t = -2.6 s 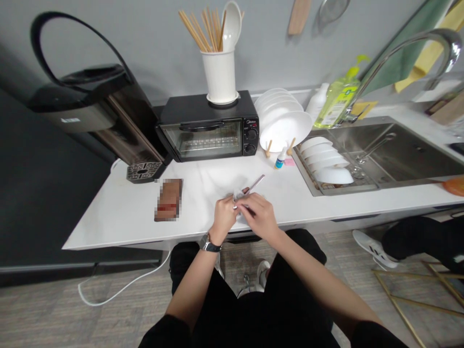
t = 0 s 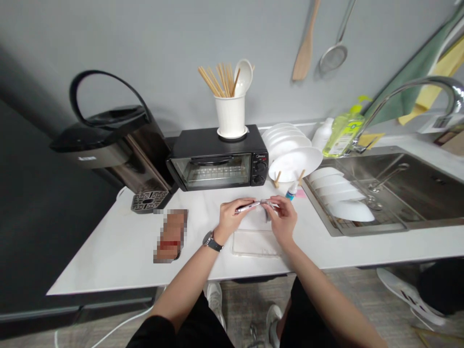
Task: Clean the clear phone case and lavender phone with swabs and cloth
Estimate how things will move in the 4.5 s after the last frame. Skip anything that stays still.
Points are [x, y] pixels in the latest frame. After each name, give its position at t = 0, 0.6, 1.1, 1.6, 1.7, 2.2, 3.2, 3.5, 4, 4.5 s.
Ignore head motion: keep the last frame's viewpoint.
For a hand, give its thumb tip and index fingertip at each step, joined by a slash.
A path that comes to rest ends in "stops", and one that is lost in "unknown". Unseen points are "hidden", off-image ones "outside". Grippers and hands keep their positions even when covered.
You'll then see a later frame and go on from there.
small gray cleaning cloth: [267, 210] [257, 203] [262, 202] [255, 202] [261, 199] [256, 201] [257, 203] [257, 203] [263, 198] [257, 205]
right hand: [264, 203]/[267, 200] [253, 217]/[245, 213] [262, 207]/[258, 202] [255, 212]/[253, 208] [259, 208]/[258, 203] [256, 212]/[254, 207] [255, 215]/[252, 212] [255, 214]/[253, 211] [259, 209]/[259, 204] [255, 216]/[251, 216]

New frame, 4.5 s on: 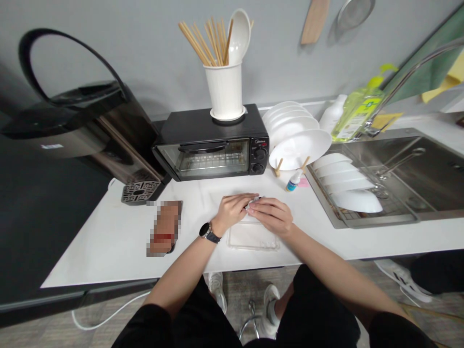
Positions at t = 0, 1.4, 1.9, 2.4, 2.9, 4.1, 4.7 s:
right hand: [253, 212]/[248, 213] [260, 205]/[258, 204] [254, 211]/[250, 213] [258, 207]/[254, 205] [253, 213]/[250, 215] [254, 212]/[249, 213] [258, 210]/[255, 209]

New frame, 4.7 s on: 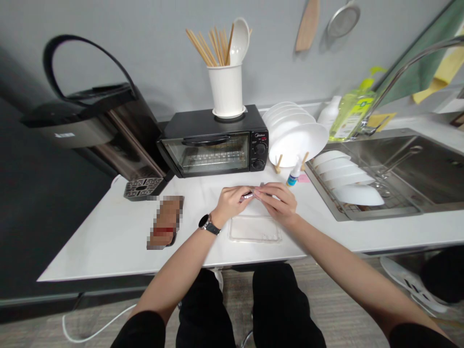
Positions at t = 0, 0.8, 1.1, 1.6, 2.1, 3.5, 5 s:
lavender phone: [254, 193] [253, 190] [254, 196] [252, 192] [254, 197] [258, 197] [249, 184]
small gray cleaning cloth: [261, 187] [261, 184] [256, 190] [261, 184] [254, 190] hidden [276, 180]
left hand: [253, 194]/[253, 193] [254, 194]/[251, 190] [251, 195]/[255, 193] [252, 194]/[251, 191] [250, 194]/[254, 192] [251, 193]/[257, 190] [245, 193]/[244, 194]
right hand: [259, 198]/[255, 193] [262, 193]/[260, 187] [255, 201]/[251, 198] [259, 195]/[257, 191] [252, 202]/[249, 200] [254, 201]/[250, 198] [272, 175]/[269, 170]

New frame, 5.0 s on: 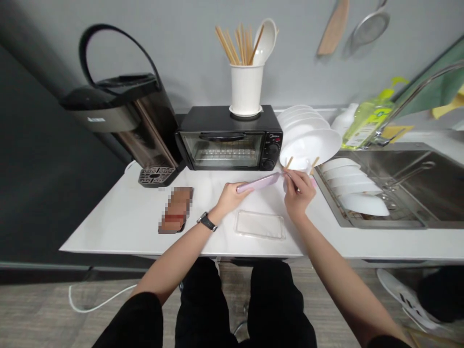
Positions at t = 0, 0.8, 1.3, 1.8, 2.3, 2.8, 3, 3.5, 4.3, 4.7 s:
small gray cleaning cloth: [285, 181] [277, 180] [272, 180] hidden hidden hidden hidden hidden hidden hidden
left hand: [253, 191]/[251, 191] [247, 192]/[249, 196] [252, 189]/[253, 184] [245, 195]/[250, 196] [252, 189]/[255, 184] [244, 193]/[246, 198] [250, 190]/[251, 193] [253, 189]/[255, 185] [253, 190]/[255, 185] [249, 190]/[250, 193]
right hand: [283, 176]/[279, 171] [253, 196]/[241, 187] [278, 179]/[267, 171] [249, 201]/[237, 193] [278, 179]/[268, 170] [251, 199]/[242, 189] [261, 193]/[252, 184] [275, 181]/[265, 172] [280, 180]/[269, 171] [262, 192]/[248, 181]

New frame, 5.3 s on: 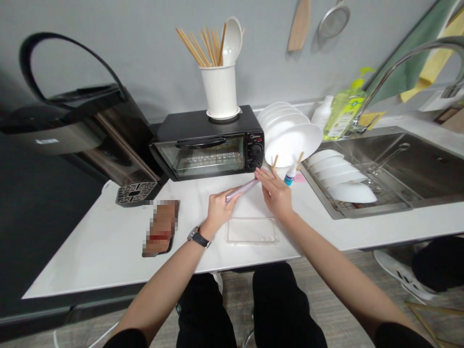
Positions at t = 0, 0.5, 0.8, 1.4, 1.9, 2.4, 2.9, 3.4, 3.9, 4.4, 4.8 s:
small gray cleaning cloth: hidden hidden hidden hidden hidden hidden [255, 184] [232, 206] [257, 184] [227, 191] [254, 185]
left hand: [240, 195]/[242, 190] [235, 197]/[234, 207] [241, 194]/[242, 189] [233, 199]/[234, 206] [239, 193]/[239, 189] [233, 198]/[235, 206] [240, 192]/[241, 187] [233, 197]/[232, 206] [239, 192]/[240, 187] [238, 201]/[242, 193] [240, 193]/[242, 188]
right hand: [267, 184]/[253, 172] [245, 203]/[225, 196] [262, 187]/[248, 175] [243, 204]/[225, 195] [261, 185]/[252, 168] [236, 210]/[222, 196] [254, 188]/[250, 169] [235, 209]/[224, 193] [255, 187]/[252, 168] [232, 215]/[217, 202] [261, 184]/[252, 169]

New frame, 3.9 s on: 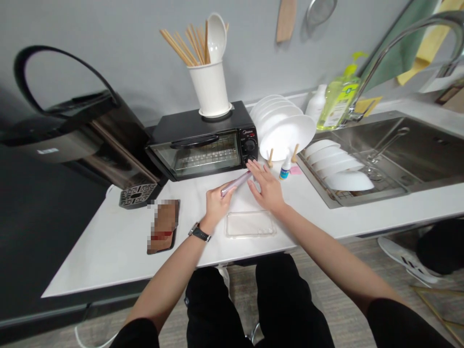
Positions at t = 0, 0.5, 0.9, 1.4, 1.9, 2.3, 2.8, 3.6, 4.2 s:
lavender phone: [236, 182] [243, 180] [237, 185] [249, 183] [229, 188] [225, 185] [234, 191] [232, 191] [236, 191]
small gray cleaning cloth: [252, 178] [222, 187] [249, 180] [229, 201] [249, 184] [245, 188] [235, 187] [234, 192] [239, 186]
left hand: [235, 187]/[236, 183] [235, 196]/[239, 188] [237, 188]/[238, 183] [235, 200]/[232, 204] [231, 189]/[224, 196] [231, 186]/[227, 189] [231, 191]/[234, 195] [231, 195]/[234, 199] [233, 191]/[237, 190]
right hand: [250, 181]/[246, 163] [229, 210]/[213, 198] [256, 178]/[246, 164] [235, 199]/[220, 191] [254, 182]/[245, 176] [247, 185]/[240, 182] [244, 192]/[233, 181] [241, 196]/[230, 186] [247, 190]/[237, 179]

